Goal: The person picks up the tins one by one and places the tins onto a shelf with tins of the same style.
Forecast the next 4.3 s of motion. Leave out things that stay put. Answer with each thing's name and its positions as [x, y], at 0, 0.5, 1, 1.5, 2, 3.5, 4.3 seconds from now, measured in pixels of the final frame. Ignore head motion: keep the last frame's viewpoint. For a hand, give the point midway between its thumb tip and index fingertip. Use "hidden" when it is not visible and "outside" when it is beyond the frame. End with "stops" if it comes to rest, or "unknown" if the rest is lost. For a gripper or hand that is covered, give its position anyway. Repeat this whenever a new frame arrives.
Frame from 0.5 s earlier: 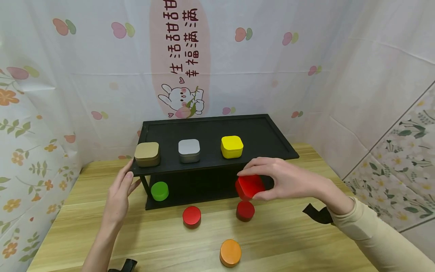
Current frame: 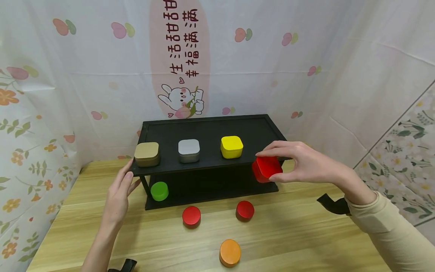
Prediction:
red square tin: [266, 168] [275, 152] [276, 145] [274, 142] stops
right hand: [267, 170] [275, 153] [276, 143] [274, 140] [273, 141] [273, 137] [281, 136]

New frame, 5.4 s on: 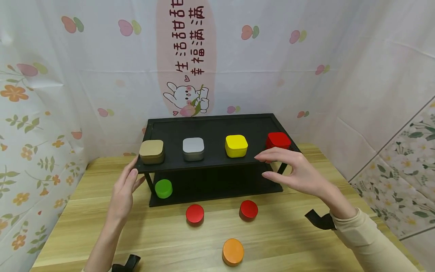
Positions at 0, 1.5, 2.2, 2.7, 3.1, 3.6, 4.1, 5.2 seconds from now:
red round tin: [195, 215] [195, 215] [195, 215] [195, 215] [195, 215] [194, 214] [194, 214] [194, 205]
right hand: [264, 169] [216, 200] [200, 206] [194, 209] [191, 212] [189, 215] [191, 218] [192, 208]

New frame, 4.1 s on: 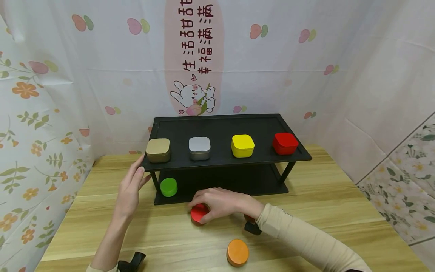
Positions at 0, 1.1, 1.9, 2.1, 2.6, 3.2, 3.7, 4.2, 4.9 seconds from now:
red round tin: [199, 214] [199, 205] [201, 190] [201, 187] stops
right hand: [196, 217] [197, 208] [197, 192] [198, 189] [198, 185] [198, 184] [197, 185] [197, 183] [207, 179]

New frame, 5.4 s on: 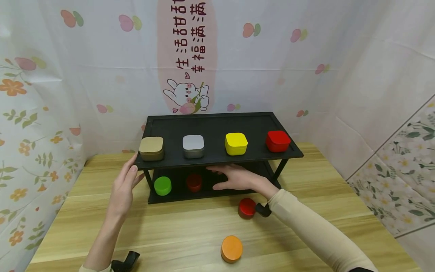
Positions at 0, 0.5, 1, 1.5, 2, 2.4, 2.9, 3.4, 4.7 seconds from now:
red round tin: [247, 208] [247, 208] [247, 208] [247, 208] [247, 208] [247, 208] [247, 208] [247, 208] [241, 188]
right hand: [212, 179] [224, 183] [233, 187] [239, 192] [242, 200] [243, 206] [246, 212] [245, 210] [238, 188]

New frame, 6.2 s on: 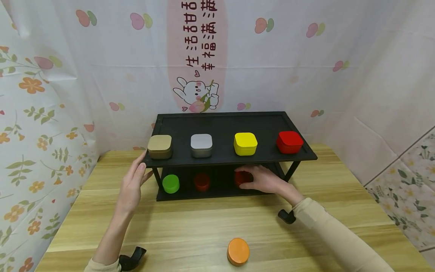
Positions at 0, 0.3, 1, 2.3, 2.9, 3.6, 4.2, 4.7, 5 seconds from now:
right hand: [240, 180] [239, 180] [240, 179] [255, 185] [254, 198] [244, 220] [239, 231] [237, 242] [235, 247]

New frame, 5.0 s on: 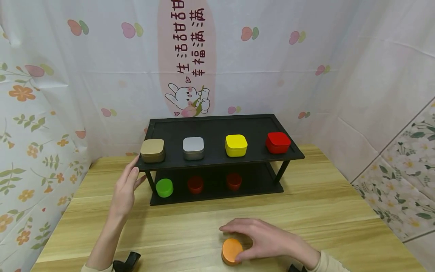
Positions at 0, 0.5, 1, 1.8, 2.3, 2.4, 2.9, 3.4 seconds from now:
orange round tin: [232, 252] [233, 251] [232, 252] [241, 234] [248, 221] [250, 218] [255, 209] [261, 199]
right hand: [229, 246] [229, 253] [229, 254] [238, 233] [246, 221] [248, 219] [254, 209] [261, 198]

